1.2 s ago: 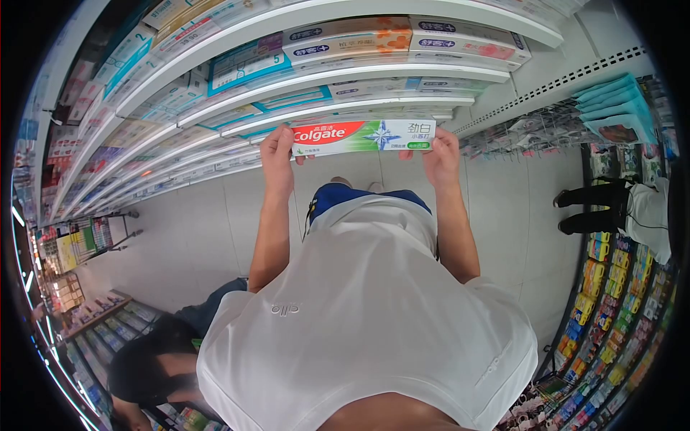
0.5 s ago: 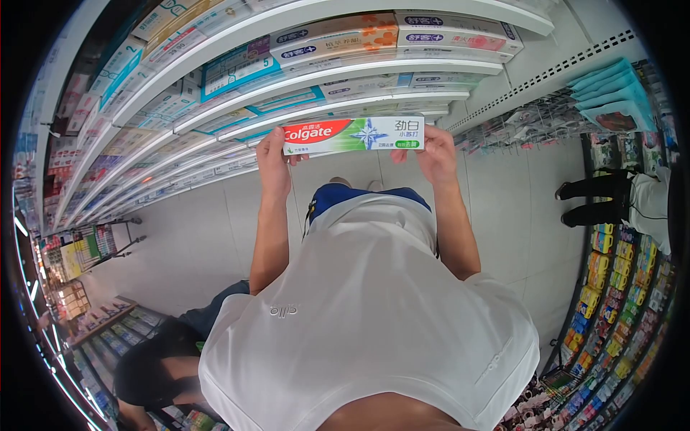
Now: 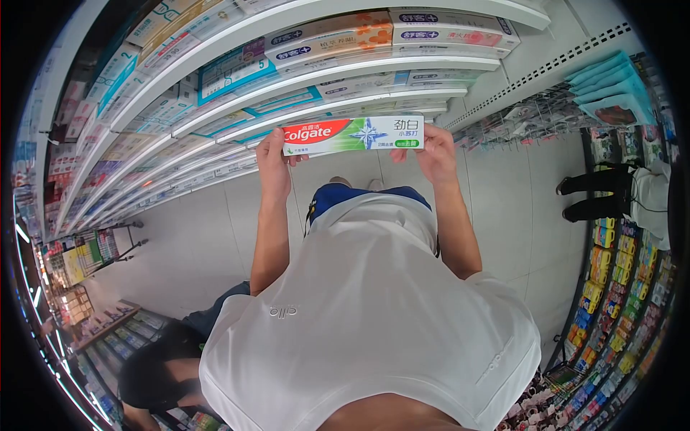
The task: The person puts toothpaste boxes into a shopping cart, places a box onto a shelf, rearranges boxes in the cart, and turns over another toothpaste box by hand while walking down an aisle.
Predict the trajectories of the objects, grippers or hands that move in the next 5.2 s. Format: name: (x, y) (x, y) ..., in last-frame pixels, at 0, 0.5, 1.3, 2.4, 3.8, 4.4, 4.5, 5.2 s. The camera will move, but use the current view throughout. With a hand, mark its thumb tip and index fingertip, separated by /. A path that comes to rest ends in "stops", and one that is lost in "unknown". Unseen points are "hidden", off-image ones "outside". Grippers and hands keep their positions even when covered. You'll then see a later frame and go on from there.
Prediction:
red, green and white Colgate toothpaste box: (353, 135) (351, 134) (345, 137) (346, 132) (197, 184) (145, 243) (144, 246) (110, 225)
left hand: (275, 128)/(296, 137) (273, 128)/(295, 137) (268, 132)/(292, 141) (271, 128)/(292, 136) (170, 209)/(184, 211) (142, 272)/(151, 261) (142, 275)/(149, 265) (109, 250)/(113, 242)
right hand: (432, 145)/(398, 133) (430, 143)/(397, 131) (423, 146)/(393, 125) (420, 138)/(393, 122) (222, 152)/(225, 155) (140, 215)/(147, 217) (138, 220)/(145, 221) (107, 203)/(110, 204)

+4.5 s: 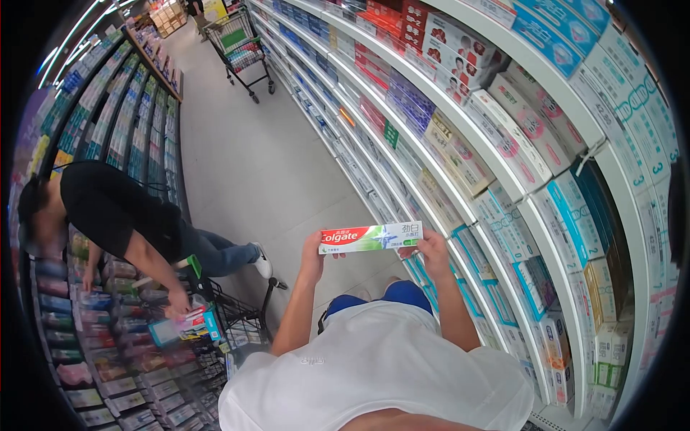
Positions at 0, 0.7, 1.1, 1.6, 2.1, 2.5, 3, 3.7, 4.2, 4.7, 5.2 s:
red, green and white Colgate toothpaste box: (371, 238) (344, 123) (326, 106) (279, 75) (243, 66) (242, 50) (248, 34) (233, 30) (219, 29) (227, 24) (231, 21)
left hand: (318, 230)/(336, 238) (303, 121)/(315, 127) (301, 107)/(305, 109) (259, 78)/(264, 79) (227, 69)/(232, 72) (227, 53)/(231, 55) (232, 36)/(237, 37) (221, 29)/(226, 31) (209, 29)/(214, 31) (219, 25)/(221, 27) (225, 20)/(228, 22)
right hand: (419, 241)/(405, 236) (380, 122)/(373, 121) (354, 98)/(351, 98) (300, 67)/(299, 69) (260, 59)/(260, 60) (256, 44)/(258, 44) outside outside (216, 6)/(219, 0) (235, 19)/(236, 20) (240, 16)/(239, 20)

